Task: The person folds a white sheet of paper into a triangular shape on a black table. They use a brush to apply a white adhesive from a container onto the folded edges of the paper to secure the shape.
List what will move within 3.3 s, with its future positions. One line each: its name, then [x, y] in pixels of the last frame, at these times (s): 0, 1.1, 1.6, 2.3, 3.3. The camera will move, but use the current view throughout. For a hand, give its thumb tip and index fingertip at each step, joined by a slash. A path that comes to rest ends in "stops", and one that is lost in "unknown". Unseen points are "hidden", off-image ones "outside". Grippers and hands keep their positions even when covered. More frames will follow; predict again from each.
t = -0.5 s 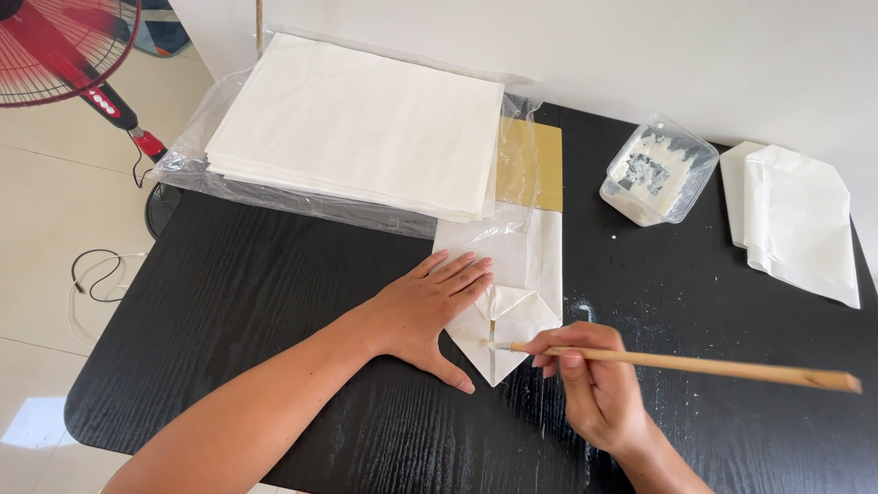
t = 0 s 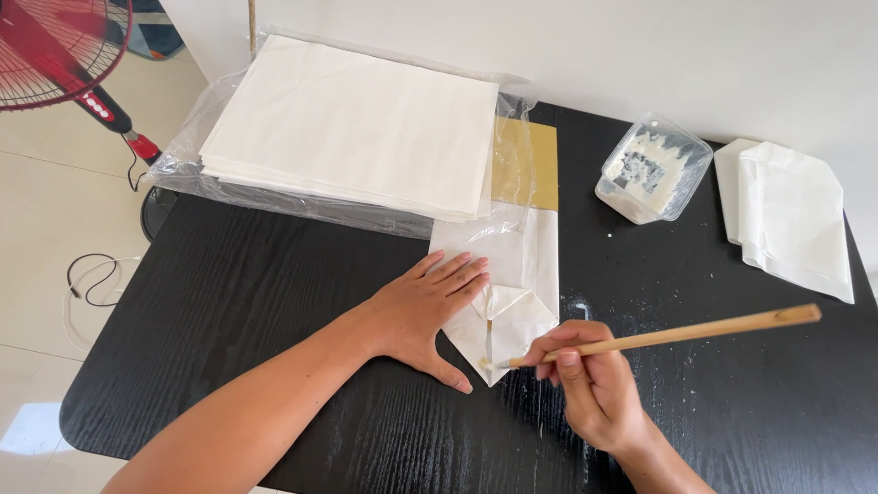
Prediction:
long wooden glue brush: [654, 338] [644, 342] [633, 342] [650, 323] [680, 321]
right hand: [566, 351]/[552, 343] [557, 347]/[546, 339] [550, 347]/[539, 342] [568, 346]/[557, 347] [585, 345]/[573, 342]

